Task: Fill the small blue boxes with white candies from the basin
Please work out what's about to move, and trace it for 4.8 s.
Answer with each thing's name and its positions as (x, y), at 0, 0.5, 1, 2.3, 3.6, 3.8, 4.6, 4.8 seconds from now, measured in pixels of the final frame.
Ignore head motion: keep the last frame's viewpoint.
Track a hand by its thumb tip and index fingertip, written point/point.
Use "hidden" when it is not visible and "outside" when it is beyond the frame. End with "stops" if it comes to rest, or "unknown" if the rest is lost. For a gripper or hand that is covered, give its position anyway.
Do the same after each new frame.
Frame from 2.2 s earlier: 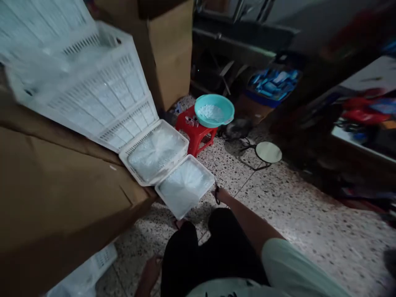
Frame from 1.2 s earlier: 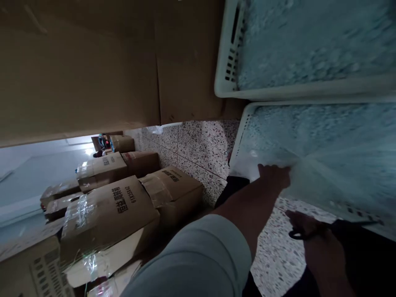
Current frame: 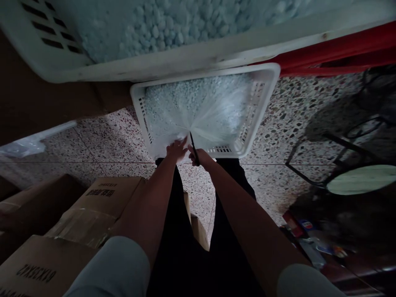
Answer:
black scissors: (194, 148) (193, 146) (191, 146) (201, 151) (200, 132) (205, 129) (204, 124) (204, 123)
left hand: (187, 148)/(185, 137) (186, 149)/(184, 138) (186, 150)/(185, 140) (186, 131)/(187, 134) (192, 133)/(185, 129) (189, 135)/(185, 132) (183, 137)/(189, 129) (188, 133)/(190, 130)
right hand: (186, 142)/(189, 157) (185, 138)/(188, 153) (180, 142)/(185, 155) (191, 146)/(196, 160) (190, 134)/(189, 137) (195, 131)/(195, 133) (194, 127)/(197, 130) (195, 128)/(197, 130)

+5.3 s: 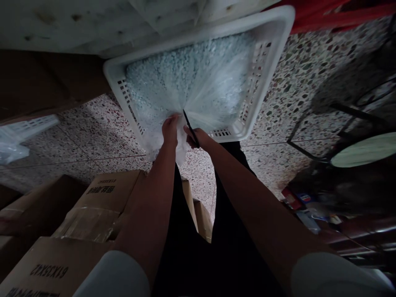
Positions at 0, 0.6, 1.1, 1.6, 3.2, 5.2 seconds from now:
black scissors: (191, 130) (192, 135) (192, 135) (191, 133) (190, 130) (228, 154)
clear plastic bag of white candies: (187, 87) (188, 88) (188, 88) (187, 88) (186, 91) (192, 120)
left hand: (175, 114)/(178, 116) (173, 113)/(178, 117) (172, 113)/(177, 116) (174, 113)/(177, 119) (176, 111)/(176, 118) (143, 166)/(141, 170)
right hand: (179, 124)/(188, 141) (181, 127)/(188, 146) (181, 128)/(187, 146) (180, 126)/(188, 144) (179, 130)/(188, 144) (210, 151)/(211, 160)

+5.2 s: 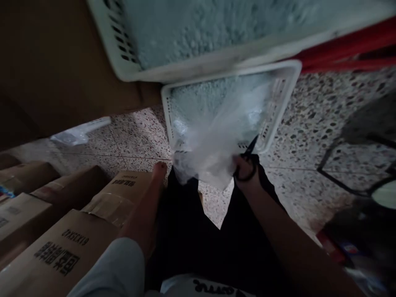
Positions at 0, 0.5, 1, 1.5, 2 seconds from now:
black scissors: (247, 157) (268, 182) hidden hidden hidden
left hand: (169, 163)/(166, 166) (137, 183)/(140, 195) (59, 270)/(75, 227) unknown

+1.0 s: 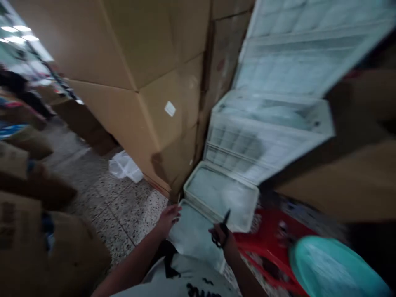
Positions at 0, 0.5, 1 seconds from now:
black scissors: (222, 229) (223, 217) (206, 218)
thin white bag tie: hidden (201, 205) (179, 198)
left hand: (182, 212)/(178, 209) (194, 196)/(191, 188) (184, 203)/(179, 200)
right hand: (215, 224)/(215, 234) (209, 212)/(210, 216) (189, 212)/(195, 216)

